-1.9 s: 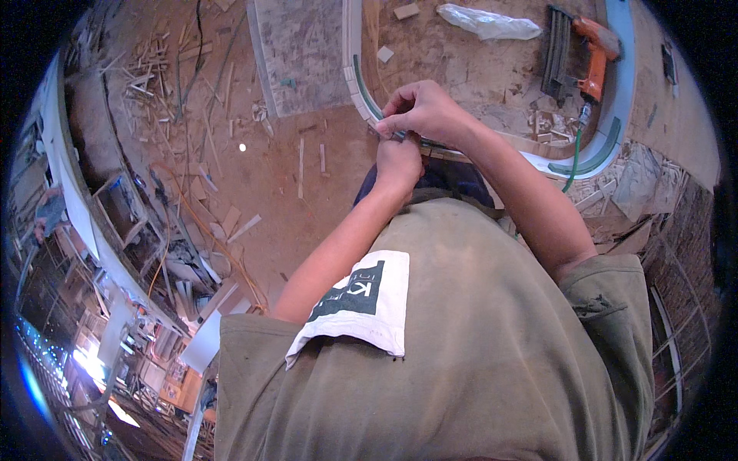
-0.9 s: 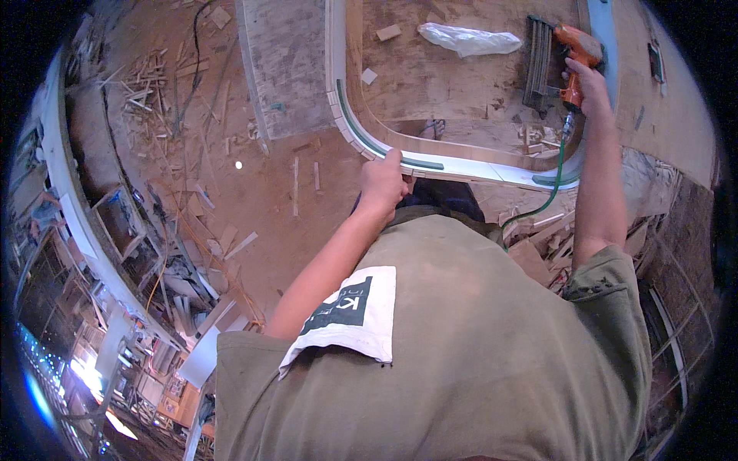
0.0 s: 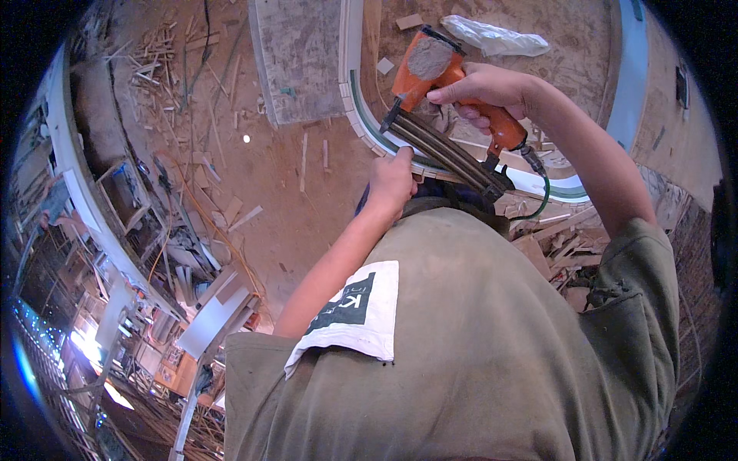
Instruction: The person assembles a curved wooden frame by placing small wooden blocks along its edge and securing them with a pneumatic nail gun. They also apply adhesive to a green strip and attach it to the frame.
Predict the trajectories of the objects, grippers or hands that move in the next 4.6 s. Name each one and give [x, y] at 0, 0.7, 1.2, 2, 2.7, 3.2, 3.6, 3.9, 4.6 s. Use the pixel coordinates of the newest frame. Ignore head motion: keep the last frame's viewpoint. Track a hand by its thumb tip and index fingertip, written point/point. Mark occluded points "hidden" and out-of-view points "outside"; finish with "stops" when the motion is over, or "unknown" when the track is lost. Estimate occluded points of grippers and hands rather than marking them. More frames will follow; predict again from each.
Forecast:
orange pneumatic nail gun: [452, 108] [449, 107] [453, 107] [451, 111] [602, 61] [585, 61] [592, 66] stops
small wooden block: [409, 21] [409, 21] [409, 21] [409, 21] [409, 21] [409, 21] [409, 21] [405, 20] [433, 159]
left hand: [407, 147]/[418, 172] [408, 150]/[418, 175] [407, 149]/[417, 173] [407, 146]/[416, 169] [408, 147]/[417, 168] [401, 145]/[408, 162] [406, 144]/[411, 157] [410, 142]/[418, 165] [406, 145]/[413, 160]
right hand: [432, 99]/[451, 106] [429, 102]/[441, 108] [434, 99]/[447, 105] [433, 105]/[447, 110] [607, 35]/[605, 45] [602, 62]/[608, 55] [396, 74]/[384, 57] [420, 22]/[414, 17] [437, 163]/[431, 149]

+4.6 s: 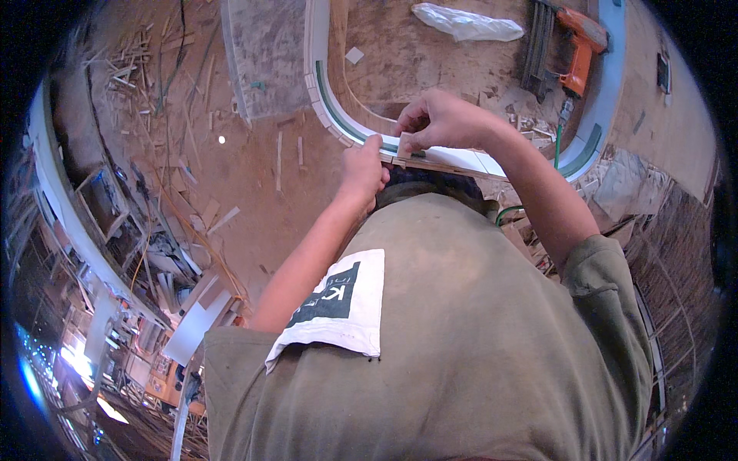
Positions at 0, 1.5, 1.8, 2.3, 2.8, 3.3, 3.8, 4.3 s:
orange pneumatic nail gun: [567, 46] [567, 46] [567, 46] [564, 49] [576, 57] [466, 94] [450, 98] [446, 95]
small wooden block: [405, 146] [402, 148] [405, 119] [418, 60] stops
right hand: [409, 150]/[403, 137] [406, 159]/[400, 142] [404, 125]/[401, 118] [573, 42]/[592, 51] [585, 40]/[579, 42] [452, 104]/[463, 101] [439, 110]/[451, 108] [436, 106]/[443, 111]

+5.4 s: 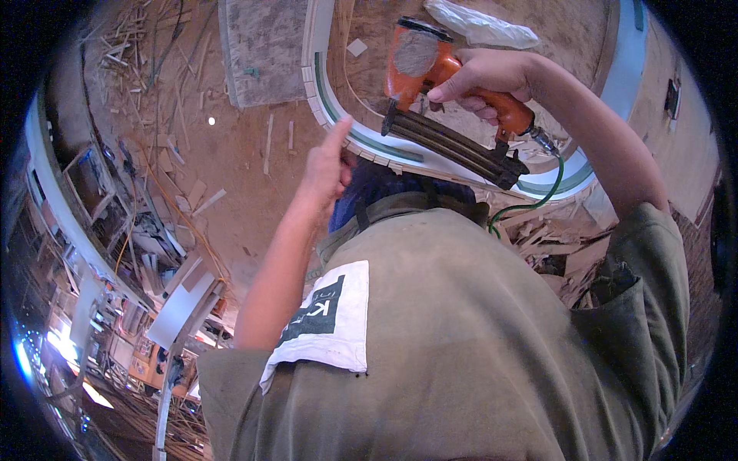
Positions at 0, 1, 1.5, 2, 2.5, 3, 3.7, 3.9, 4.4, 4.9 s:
orange pneumatic nail gun: [450, 97] [443, 104] [437, 98] [435, 98] [493, 120] [491, 125] [584, 161] [616, 221] [649, 199] [644, 119]
left hand: [348, 121]/[353, 157] [360, 135]/[359, 154] [350, 122]/[350, 147] [353, 127]/[350, 152] [399, 148]/[398, 177] [399, 150]/[398, 162] [309, 132]/[314, 149] [301, 112]/[298, 126] [278, 91]/[272, 96] [314, 141]/[324, 165]
right hand: [434, 100]/[446, 105] [422, 108]/[441, 109] [413, 102]/[428, 104] [416, 103]/[428, 101] [477, 124]/[484, 129] [473, 128]/[479, 131] [572, 144]/[572, 144] [613, 203]/[608, 205] [656, 187]/[648, 193] [654, 115]/[647, 109]

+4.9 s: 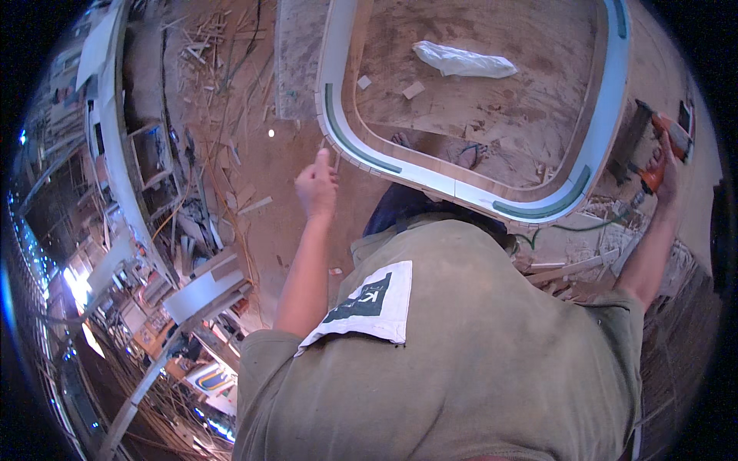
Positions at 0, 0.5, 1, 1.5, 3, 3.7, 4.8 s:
orange pneumatic nail gun: [649, 144] [548, 106] [445, 138] [440, 134] [637, 152] [645, 159] [645, 159]
left hand: [325, 152]/[332, 173] [384, 164]/[386, 188] [386, 165]/[389, 181] [387, 165]/[390, 179] [349, 175]/[353, 189] [321, 184]/[323, 195] [269, 74]/[267, 76]
right hand: [663, 140]/[656, 137] [548, 95]/[549, 96] [427, 133]/[445, 136] [422, 131]/[444, 138] [652, 154]/[658, 156] [415, 163]/[417, 158] [376, 81]/[381, 76]

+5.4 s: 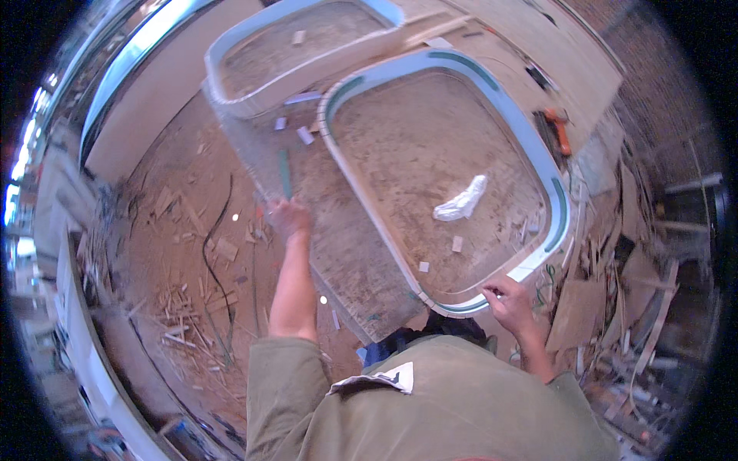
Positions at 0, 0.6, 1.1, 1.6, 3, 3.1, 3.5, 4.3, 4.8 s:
white plastic glue bag: [462, 202] [462, 202] [462, 202] [462, 202] [457, 190] [456, 191] [446, 199] [453, 245] [427, 311]
pair of green strips: [286, 184] [306, 240] [399, 286] [364, 320] [323, 362] [324, 362] [347, 332] [379, 305] [359, 354]
left hand: [296, 200]/[285, 203] [310, 249]/[309, 252] [398, 297]/[406, 291] [358, 313]/[362, 312] [321, 343]/[325, 339] [320, 345]/[324, 342] [341, 322]/[346, 321] [374, 296]/[379, 293] [359, 339]/[361, 332]
right hand: [488, 292]/[488, 286] [437, 219]/[434, 213] [397, 280]/[396, 264] [475, 185]/[485, 189] [475, 161]/[469, 165] [475, 170]/[475, 173] [455, 209]/[451, 190] [443, 222]/[436, 223] [414, 293]/[394, 279]

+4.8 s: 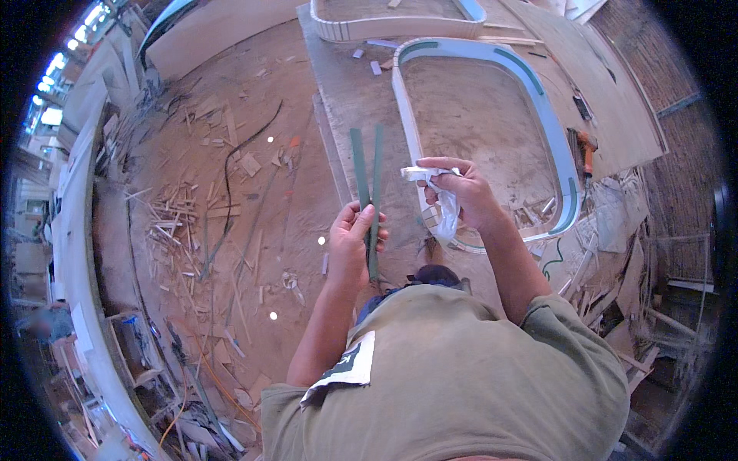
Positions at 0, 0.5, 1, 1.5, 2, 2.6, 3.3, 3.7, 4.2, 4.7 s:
white plastic glue bag: [442, 195] [419, 200] [420, 190] [416, 185] [414, 183] [414, 180] [407, 178] [400, 184] [388, 190] [382, 192]
pair of green strips: [370, 203] [356, 220] [360, 216] [356, 215] [356, 216] [358, 218] [351, 207] [341, 200] [331, 197] [328, 196]
left hand: [368, 208]/[371, 207] [358, 228]/[361, 221] [363, 227]/[365, 220] [358, 226]/[361, 219] [359, 228]/[362, 221] [360, 228]/[364, 223] [352, 217]/[356, 211] [341, 211]/[348, 206] [330, 206]/[338, 200] [328, 207]/[335, 201]
right hand: [435, 176]/[421, 162] [405, 175]/[398, 169] [406, 160]/[403, 154] [402, 152]/[402, 146] [400, 149]/[400, 143] [396, 145]/[395, 140] [373, 181]/[374, 175] [367, 192]/[367, 186] [357, 195]/[357, 191] [351, 202]/[352, 198]

